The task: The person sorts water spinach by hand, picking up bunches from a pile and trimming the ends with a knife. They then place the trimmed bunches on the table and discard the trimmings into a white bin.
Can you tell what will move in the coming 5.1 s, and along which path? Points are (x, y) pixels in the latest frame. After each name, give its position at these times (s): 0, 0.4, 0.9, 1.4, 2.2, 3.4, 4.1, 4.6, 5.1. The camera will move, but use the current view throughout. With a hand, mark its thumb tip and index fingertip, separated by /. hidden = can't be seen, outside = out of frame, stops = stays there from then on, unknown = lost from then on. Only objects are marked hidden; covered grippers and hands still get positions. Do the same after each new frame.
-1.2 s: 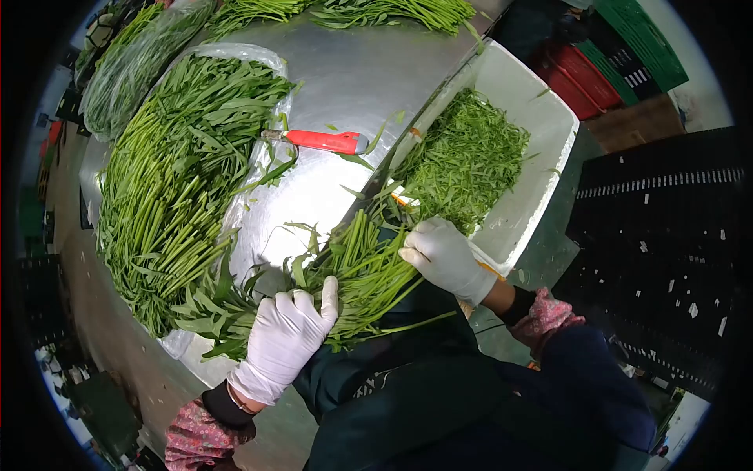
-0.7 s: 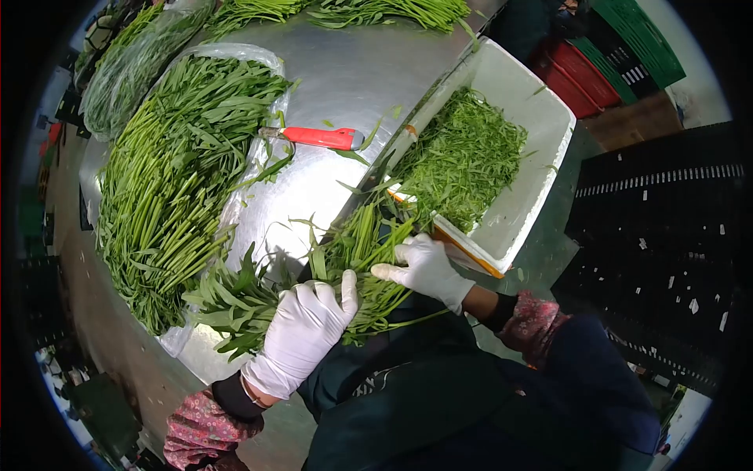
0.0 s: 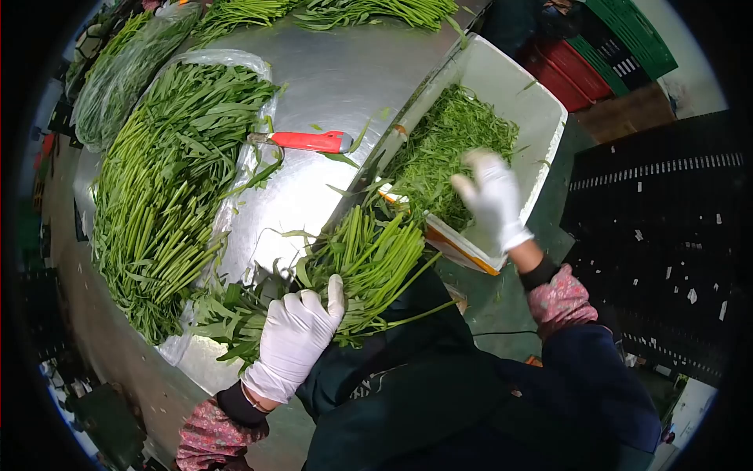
right hand: (454, 186)/(472, 175) (386, 284)/(402, 269) (417, 227)/(424, 233) (389, 264)/(401, 240) (385, 262)/(390, 237) (368, 272)/(388, 245) (379, 233)/(393, 227) (389, 222)/(402, 214) (418, 175)/(417, 176)

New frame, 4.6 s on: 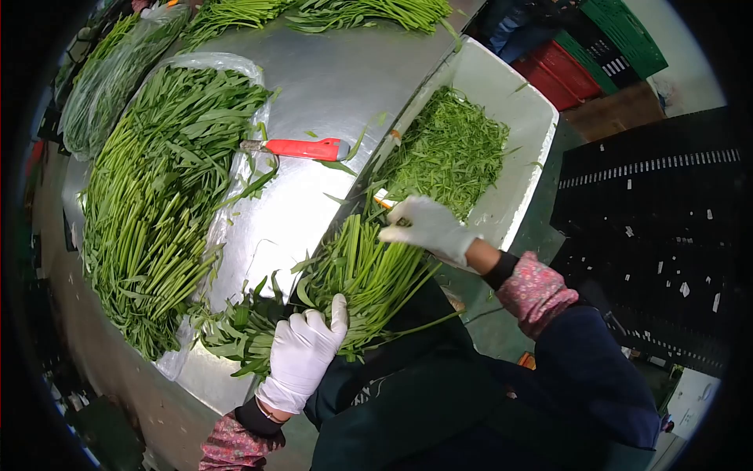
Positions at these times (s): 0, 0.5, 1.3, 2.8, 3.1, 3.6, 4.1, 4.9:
bunch of water spinach: (331, 300) (325, 303) (324, 304) (339, 310) (339, 310) (338, 311) (337, 310) (256, 293)
left hand: (311, 326)/(335, 296) (307, 326)/(330, 297) (318, 331)/(339, 301) (328, 331)/(359, 303) (332, 333)/(354, 304) (331, 332)/(354, 305) (329, 331)/(353, 303) (264, 333)/(271, 315)
right hand: (388, 230)/(400, 222) (415, 182)/(415, 183) (379, 208)/(385, 201) (371, 247)/(369, 232) (391, 266)/(389, 254) (387, 270)/(384, 259) (394, 261)/(394, 258) (400, 171)/(393, 166)

